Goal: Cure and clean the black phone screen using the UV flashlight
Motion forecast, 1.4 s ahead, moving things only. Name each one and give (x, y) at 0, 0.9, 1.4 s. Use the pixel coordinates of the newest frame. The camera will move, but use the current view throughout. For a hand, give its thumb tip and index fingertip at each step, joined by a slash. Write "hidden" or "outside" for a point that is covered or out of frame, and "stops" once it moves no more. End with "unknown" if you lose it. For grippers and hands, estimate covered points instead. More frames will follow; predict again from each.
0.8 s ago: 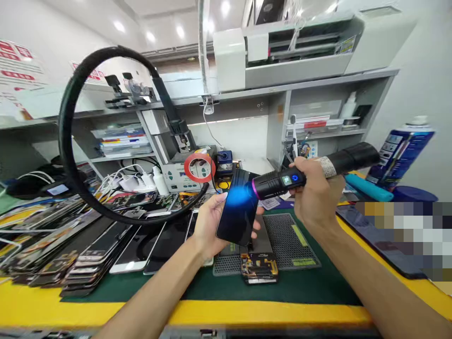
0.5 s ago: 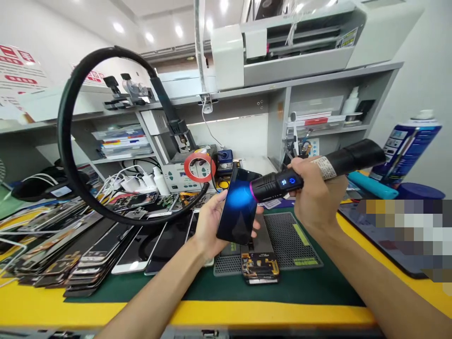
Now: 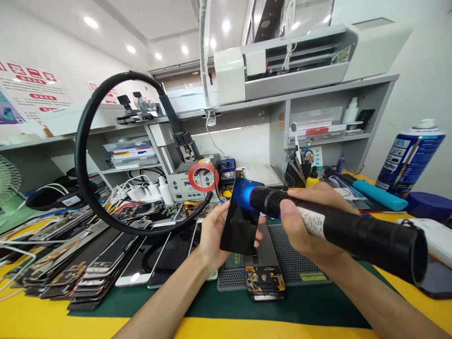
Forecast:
black phone screen: (242, 217) (240, 215) (232, 210)
black UV flashlight: (325, 224) (363, 180) (330, 190)
left hand: (230, 203)/(258, 213) (228, 199)/(256, 204) (221, 195)/(246, 199)
right hand: (280, 201)/(290, 195) (330, 162)/(334, 170) (312, 175)/(313, 183)

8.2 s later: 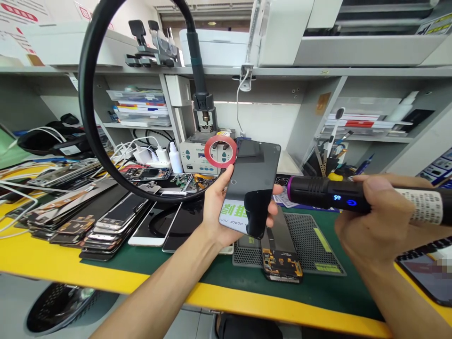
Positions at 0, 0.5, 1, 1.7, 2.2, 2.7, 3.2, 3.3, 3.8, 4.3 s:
black phone screen: (250, 189) (253, 188) (255, 197) (259, 201) (270, 211) (277, 213) (278, 212) (278, 213) (275, 212) (248, 185)
black UV flashlight: hidden (382, 199) (402, 205) (404, 206) (389, 181) (393, 193) (397, 202) (400, 201) (382, 187) (348, 176)
left hand: (231, 166)/(275, 182) (232, 166)/(276, 179) (233, 169)/(288, 200) (234, 175)/(288, 205) (257, 181)/(302, 214) (265, 192)/(300, 213) (265, 196)/(299, 212) (265, 195)/(300, 211) (261, 184)/(300, 214) (239, 168)/(265, 173)

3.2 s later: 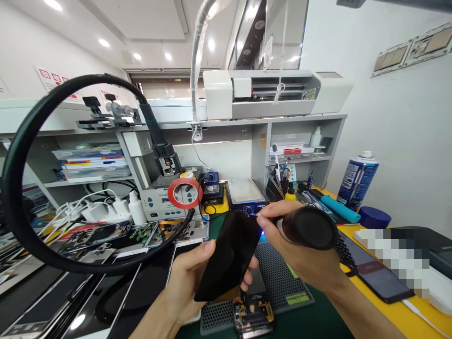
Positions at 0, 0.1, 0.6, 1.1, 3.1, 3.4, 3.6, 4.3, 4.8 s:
black phone screen: (230, 255) (230, 257) (228, 256) (205, 230) (190, 228) (194, 228) (195, 230) (192, 226) (196, 220)
black UV flashlight: (304, 227) (305, 225) (293, 215) (281, 205) hidden hidden hidden (220, 200) (220, 200)
left hand: (216, 242)/(249, 249) (215, 240)/(250, 248) (213, 228)/(250, 251) (194, 214)/(220, 213) (173, 215)/(204, 210) (177, 216)/(208, 214) (180, 216)/(210, 217) (181, 216)/(203, 218) (188, 221)/(205, 216)
right hand: (265, 227)/(269, 215) (263, 223)/(267, 216) (262, 210)/(264, 212) (265, 190)/(265, 198) unknown

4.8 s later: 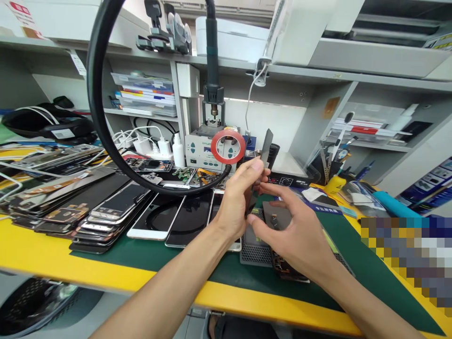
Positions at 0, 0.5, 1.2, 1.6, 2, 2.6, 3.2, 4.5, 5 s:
black phone screen: (262, 165) (264, 163) (282, 166) (280, 164) (263, 163) (254, 176) (260, 173) hidden (291, 209)
left hand: (259, 161)/(267, 164) (267, 163)/(264, 155) (290, 198)/(282, 157) (286, 208)/(283, 167) (265, 198)/(274, 178) (232, 215)/(262, 179) (232, 207)/(285, 197) unknown
right hand: (254, 215)/(259, 186) (254, 216)/(259, 185) (272, 215)/(275, 180) (281, 216)/(283, 176) (286, 221)/(300, 184) (283, 236)/(281, 226) (287, 227)/(293, 232) (356, 202)/(354, 182) (391, 190)/(398, 173)

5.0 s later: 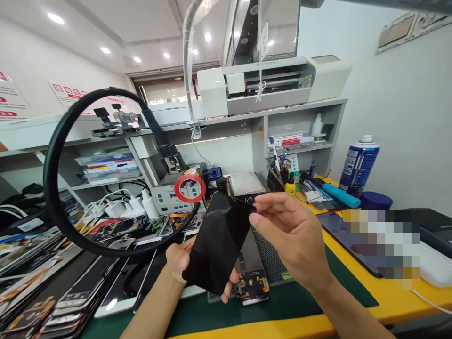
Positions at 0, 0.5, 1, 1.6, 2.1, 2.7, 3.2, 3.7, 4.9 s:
black phone screen: (219, 242) (222, 235) (217, 235) (218, 233) (217, 231) (217, 228) (219, 223) stops
left hand: (184, 264)/(233, 267) (188, 242)/(231, 255) (186, 233)/(222, 272) (188, 233)/(225, 267) (191, 229)/(228, 251) (194, 227)/(227, 244) (200, 220)/(227, 240) (210, 215)/(226, 231) (208, 214)/(229, 231)
right hand: (253, 216)/(257, 202) (263, 206)/(262, 197) (259, 208)/(252, 202) (259, 207)/(253, 201) (256, 202)/(251, 200) (254, 204)/(250, 200) (253, 200)/(246, 193) (251, 199)/(249, 196) (251, 198)/(252, 196)

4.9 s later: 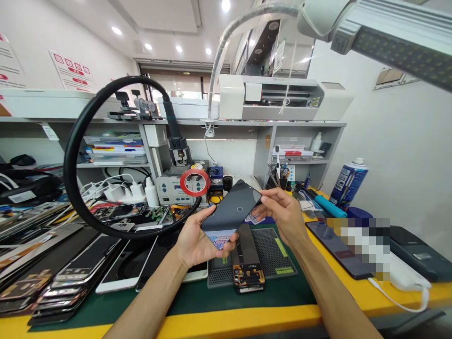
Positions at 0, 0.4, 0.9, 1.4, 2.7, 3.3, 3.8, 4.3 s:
black phone screen: (230, 215) (230, 215) (231, 213) (230, 213) (233, 212) (227, 228) (222, 222) (224, 222)
left hand: (217, 207)/(236, 224) (218, 207)/(236, 223) (218, 206)/(236, 222) (217, 206)/(237, 221) (221, 208)/(242, 222) (219, 212)/(242, 222) (219, 210)/(238, 214) (220, 211)/(238, 214)
right hand: (261, 196)/(259, 195) (261, 197)/(259, 196) (260, 196)/(261, 196) (260, 196)/(260, 196) (259, 195)/(260, 194) (251, 200)/(250, 201) (247, 203)/(249, 204) (249, 204)/(250, 206)

